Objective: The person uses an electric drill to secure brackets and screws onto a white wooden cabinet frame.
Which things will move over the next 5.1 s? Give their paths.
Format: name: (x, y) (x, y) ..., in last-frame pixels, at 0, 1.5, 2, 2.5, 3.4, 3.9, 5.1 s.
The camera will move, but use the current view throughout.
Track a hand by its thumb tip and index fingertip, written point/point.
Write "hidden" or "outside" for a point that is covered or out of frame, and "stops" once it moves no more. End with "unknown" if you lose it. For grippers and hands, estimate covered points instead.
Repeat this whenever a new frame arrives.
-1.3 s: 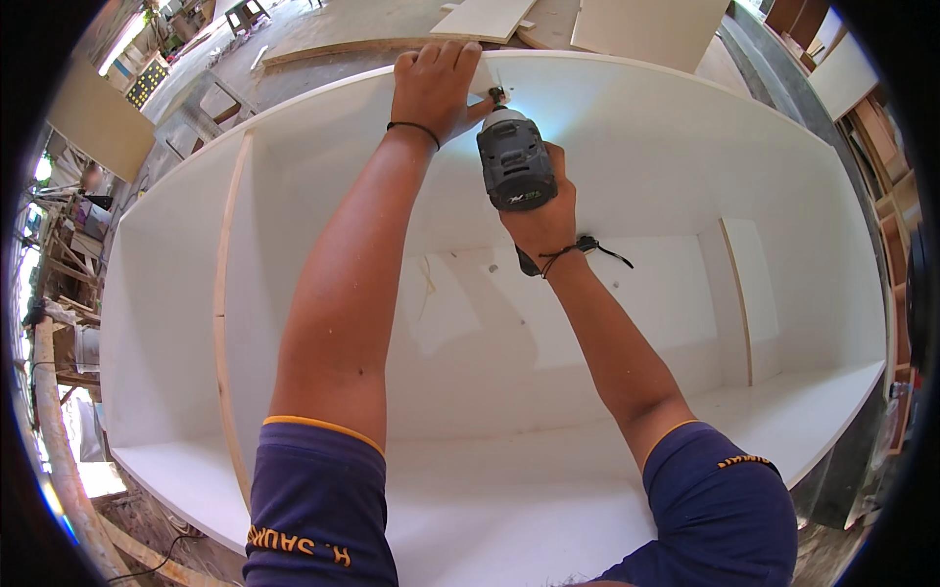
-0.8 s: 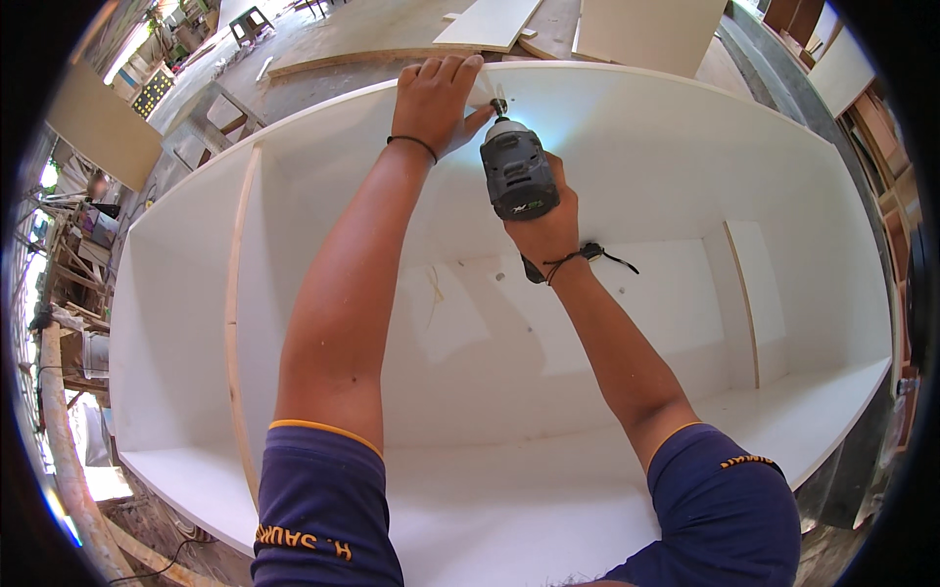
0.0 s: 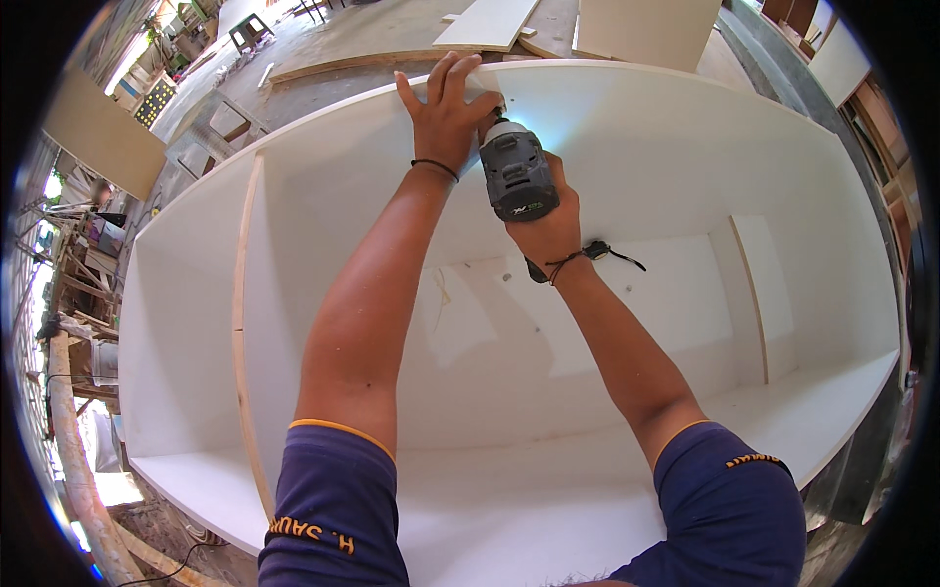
black and grey cordless drill: (519, 172) (513, 172) (512, 172) (516, 175) (514, 170) (515, 172) (522, 343)
right hand: (500, 197)/(527, 156) (498, 200)/(509, 171) (500, 202)/(510, 172) (501, 204)/(514, 171) (501, 198)/(514, 166) (500, 201)/(512, 166) (511, 359)/(514, 338)

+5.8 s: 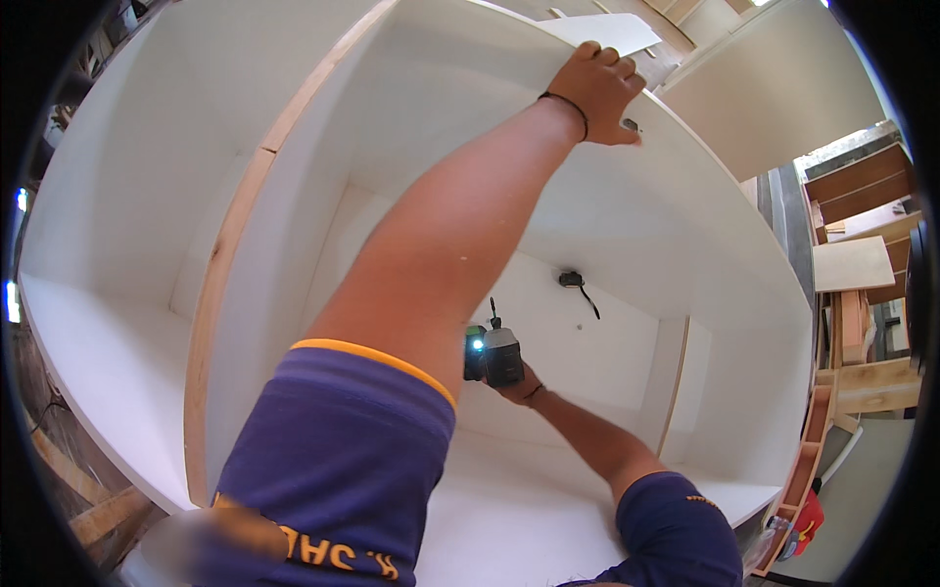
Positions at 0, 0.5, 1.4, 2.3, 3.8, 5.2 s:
left hand: (634, 129)/(634, 84) (641, 118)/(615, 79) (608, 115)/(603, 76) (602, 113)/(602, 62) (602, 117)/(597, 61) (603, 116)/(608, 75)
right hand: (486, 381)/(489, 359) (652, 130)/(680, 105) (601, 134)/(634, 100) (612, 128)/(644, 93) (608, 127)/(647, 94) (654, 101)/(616, 126)

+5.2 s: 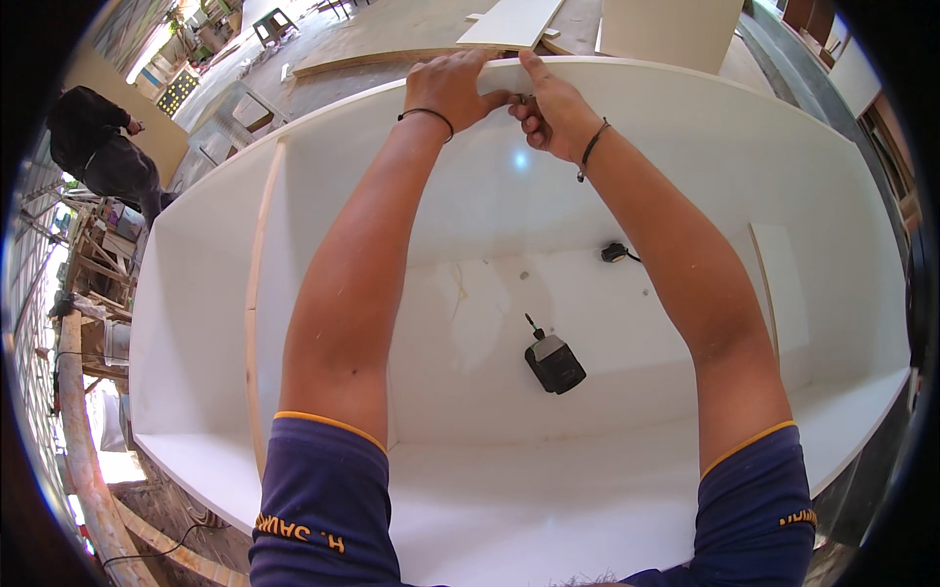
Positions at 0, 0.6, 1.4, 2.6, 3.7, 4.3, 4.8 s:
right hand: (525, 53)/(515, 100) (517, 106)/(528, 118) (517, 104)/(526, 111) (525, 359)/(548, 327) (534, 364)/(543, 331) stops

